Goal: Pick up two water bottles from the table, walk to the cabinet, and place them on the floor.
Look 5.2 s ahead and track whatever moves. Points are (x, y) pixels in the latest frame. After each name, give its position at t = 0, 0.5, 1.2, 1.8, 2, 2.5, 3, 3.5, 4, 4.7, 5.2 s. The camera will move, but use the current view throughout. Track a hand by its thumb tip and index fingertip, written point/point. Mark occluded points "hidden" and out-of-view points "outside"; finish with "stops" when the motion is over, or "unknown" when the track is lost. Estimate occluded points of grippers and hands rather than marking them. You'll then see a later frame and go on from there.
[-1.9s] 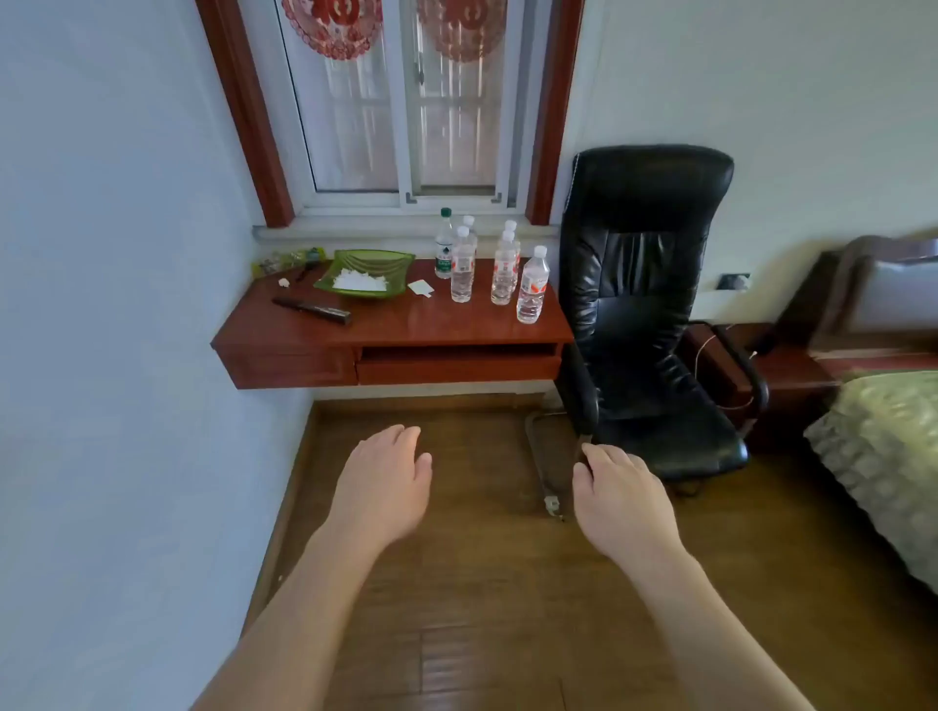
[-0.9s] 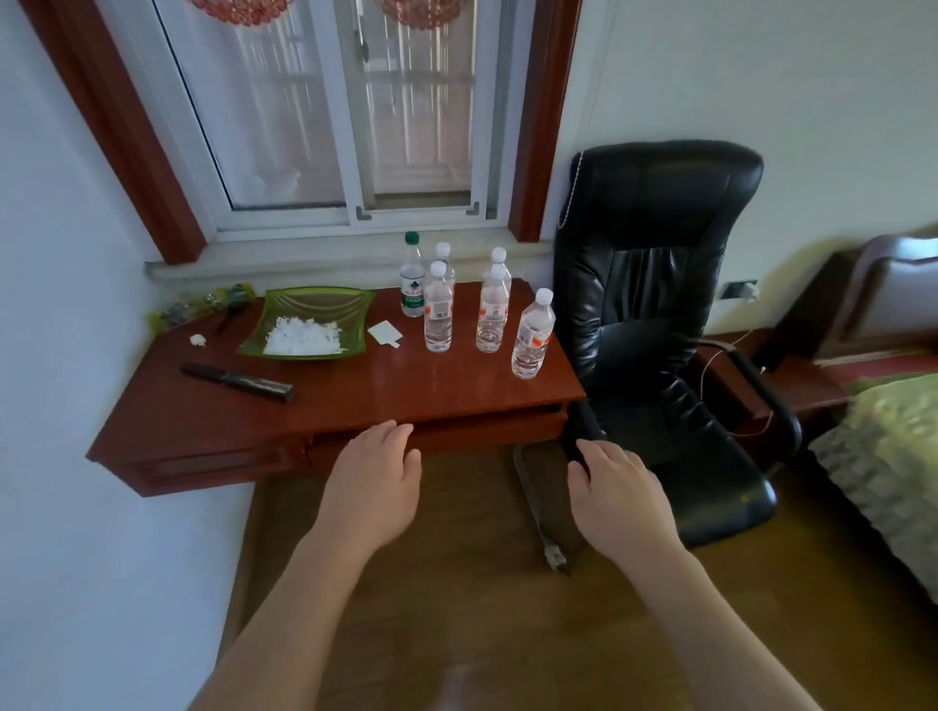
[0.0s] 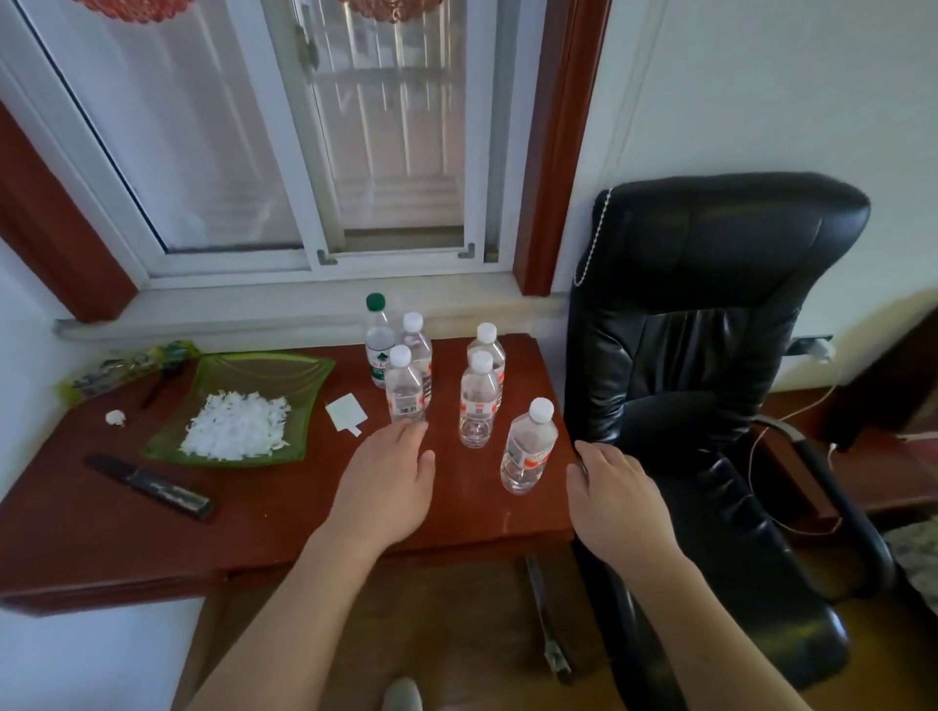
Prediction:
clear water bottle with white cap and red label: (528, 447) (528, 447) (525, 448) (523, 439) (527, 440) (540, 446) (553, 473) (638, 573) outside outside hidden
clear water bottle with white cap and red label: (478, 402) (478, 402) (481, 407) (479, 410) (476, 413) (465, 427) (465, 443) (534, 507) outside outside hidden
left hand: (430, 446)/(426, 415) (468, 373)/(475, 346) (484, 371)/(498, 365) (487, 375)/(493, 362) (485, 376)/(491, 358) (476, 385)/(481, 366) (475, 404)/(486, 379) (565, 486)/(580, 452) outside unknown
right hand: (573, 457)/(581, 432) (531, 398)/(545, 369) (536, 415)/(532, 401) (524, 408)/(529, 389) (527, 408)/(533, 387) (538, 406)/(548, 388) (547, 429)/(568, 416) (658, 535)/(686, 528) outside unknown

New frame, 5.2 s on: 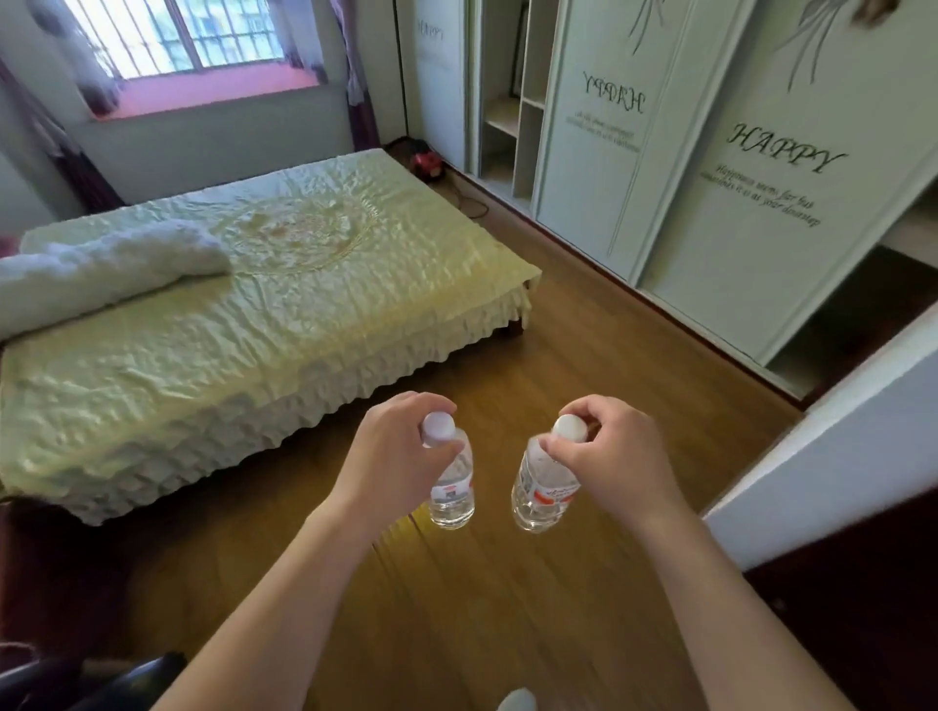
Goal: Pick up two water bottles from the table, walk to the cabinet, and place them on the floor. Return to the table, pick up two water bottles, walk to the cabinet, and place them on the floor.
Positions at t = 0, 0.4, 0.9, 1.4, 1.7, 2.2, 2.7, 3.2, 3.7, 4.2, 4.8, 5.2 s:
clear water bottle with white cap and red label: (545, 478) (599, 360) (641, 274) (715, 237) (751, 223) (811, 224) (832, 261) (790, 340) (758, 386) stops
clear water bottle with white cap and red label: (450, 476) (512, 350) (582, 261) (661, 221) (702, 206) (771, 202) (803, 237) (769, 321) (742, 373) stops
left hand: (461, 441)/(456, 407) (529, 307)/(530, 284) (595, 223)/(604, 207) (680, 185)/(690, 171) (724, 168)/(735, 156) (794, 170)/(806, 161) (823, 212)/(832, 204) (784, 306)/(791, 301) (751, 361)/(756, 359) (750, 367)/(756, 364) (759, 352)/(762, 349) (787, 296)/(792, 295)
right hand: (543, 439)/(559, 425) (599, 315)/(613, 304) (652, 223)/(664, 219) (724, 192)/(738, 188) (764, 179)/(778, 172) (830, 181)/(845, 180) (850, 227)/(864, 226) (802, 316)/(811, 318) (769, 369)/(774, 371) (764, 371)/(772, 374) (774, 361)/(789, 362) (814, 311)/(824, 316)

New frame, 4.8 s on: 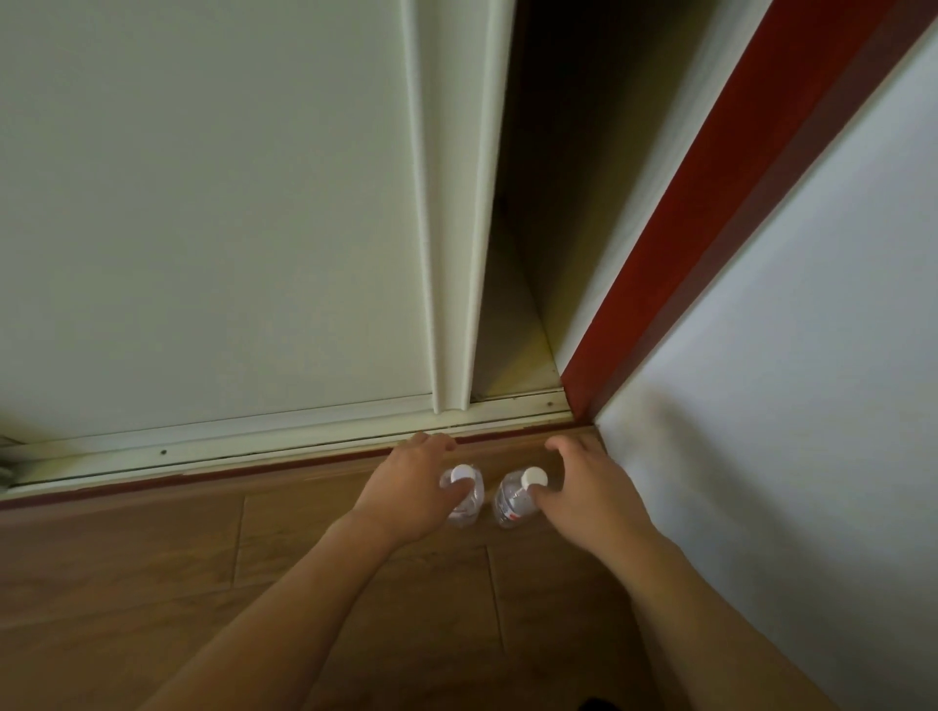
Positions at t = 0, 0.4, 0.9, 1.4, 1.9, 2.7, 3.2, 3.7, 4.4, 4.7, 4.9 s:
left hand: (468, 478)/(456, 440) (418, 401)/(416, 340) unknown
right hand: (525, 481)/(544, 434) (605, 390)/(616, 348) unknown

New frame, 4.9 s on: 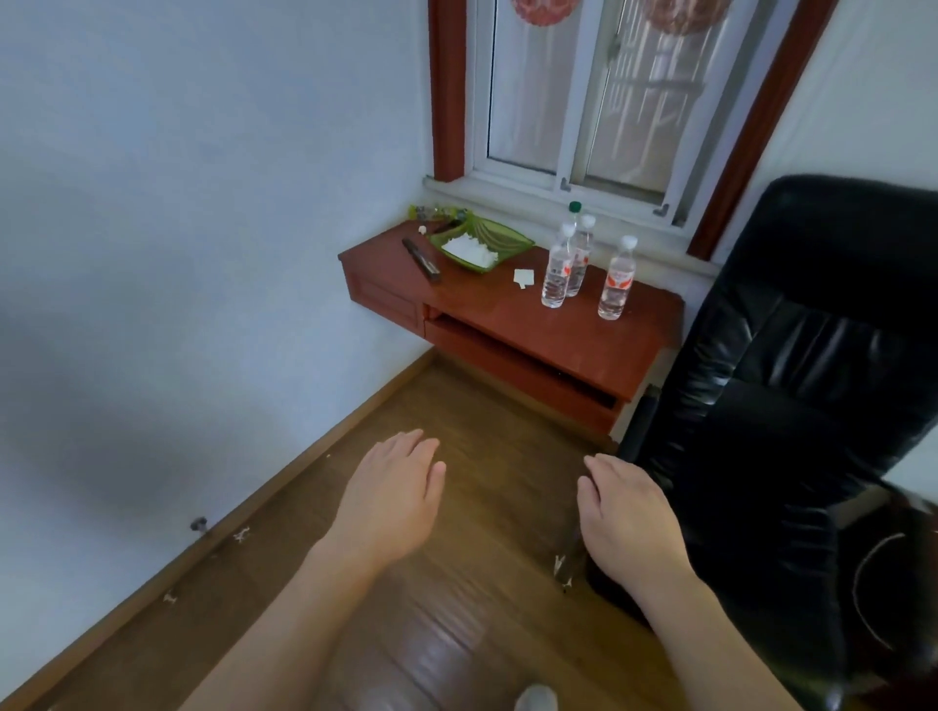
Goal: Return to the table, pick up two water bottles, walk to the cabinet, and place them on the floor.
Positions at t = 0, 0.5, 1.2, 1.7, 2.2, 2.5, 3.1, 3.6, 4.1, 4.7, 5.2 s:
clear water bottle with white cap and red label: (558, 268) (558, 268) (558, 268) (558, 268) (560, 275) (559, 278) (557, 275) (557, 266) (549, 286) (580, 348) (645, 505)
clear water bottle with white cap and red label: (619, 280) (619, 280) (619, 280) (619, 280) (619, 280) (616, 279) (617, 277) (619, 271) (606, 302) (625, 397) (672, 618)
left hand: (442, 458)/(440, 432) (510, 319)/(503, 309) (527, 243)/(530, 237) (565, 231)/(570, 219) (578, 227)/(583, 216) (575, 233)/(575, 231) (574, 235)/(569, 231) (573, 220)/(570, 217) (562, 236)/(570, 229) (595, 300)/(606, 297) (676, 463)/(694, 461)
right hand: (583, 474)/(587, 450) (610, 332)/(612, 326) (601, 273)/(613, 273) (624, 251)/(637, 250) (627, 234)/(639, 228) (620, 237)/(626, 237) (621, 238)/(626, 239) (623, 229)/(630, 225) (607, 253)/(616, 249) (636, 341)/(655, 333) (702, 551)/(730, 559)

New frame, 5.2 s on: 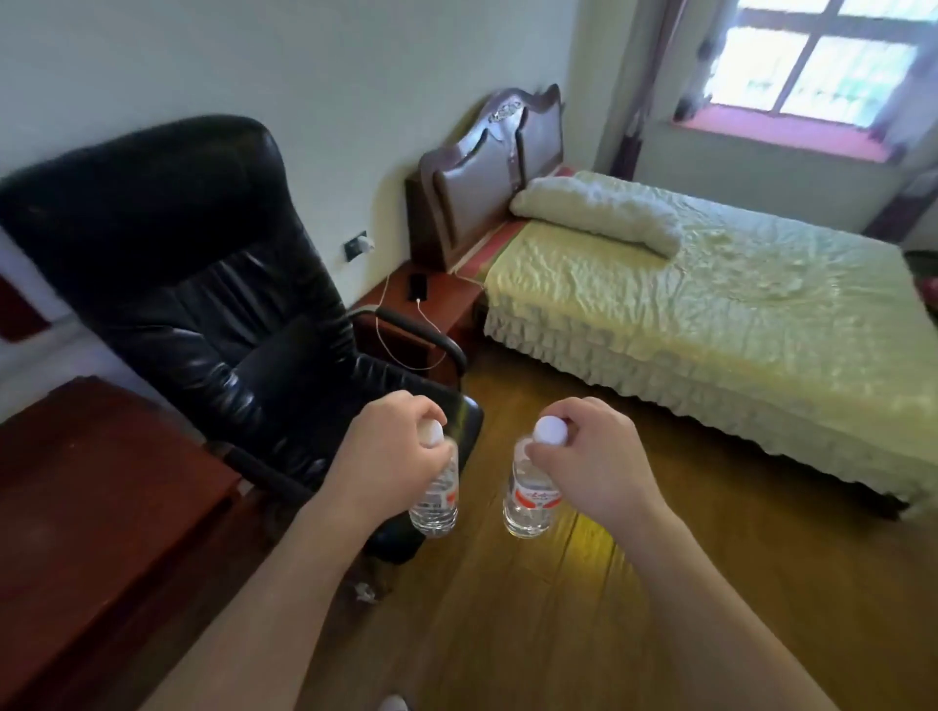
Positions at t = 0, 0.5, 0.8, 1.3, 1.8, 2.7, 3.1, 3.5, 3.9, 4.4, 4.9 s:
clear water bottle with white cap and red label: (435, 482) (611, 437) (705, 446) outside outside outside outside outside outside outside outside
clear water bottle with white cap and red label: (535, 481) (704, 489) (803, 519) outside outside outside outside outside outside outside outside
left hand: (449, 440)/(447, 423) (648, 401)/(649, 390) (757, 417)/(765, 406) outside outside outside outside outside outside outside outside
right hand: (533, 441)/(538, 423) (725, 456)/(741, 444) (846, 489)/(867, 486) outside outside outside outside outside outside outside outside

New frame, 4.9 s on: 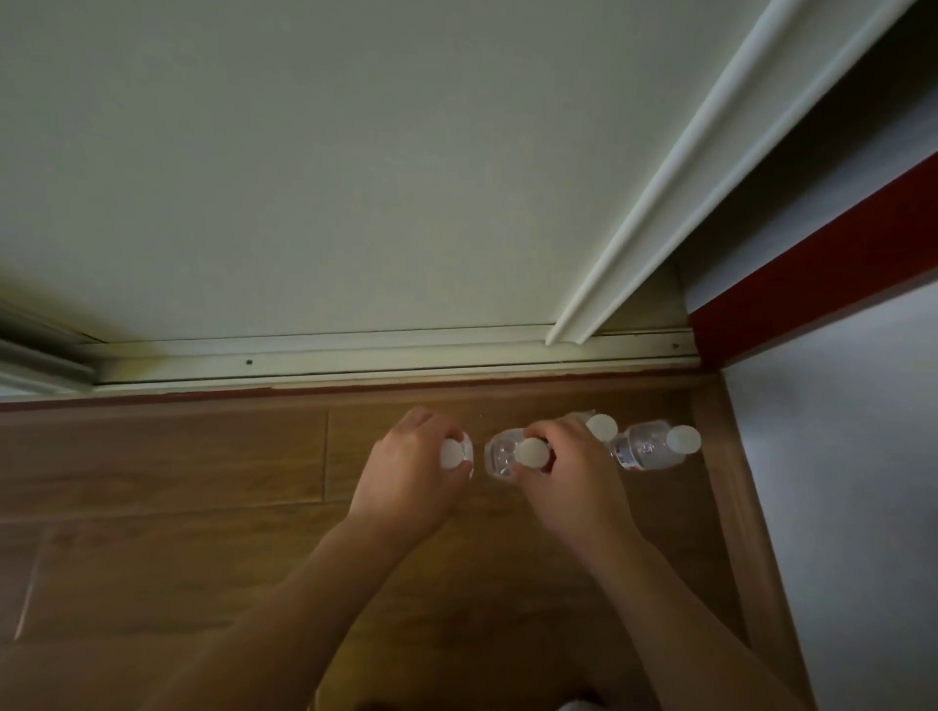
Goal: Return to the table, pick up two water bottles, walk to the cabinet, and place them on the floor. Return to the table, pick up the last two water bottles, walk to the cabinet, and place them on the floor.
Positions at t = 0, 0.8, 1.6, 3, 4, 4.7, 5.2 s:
right hand: (514, 463)/(522, 432) (506, 466)/(518, 422) outside/(848, 247) unknown

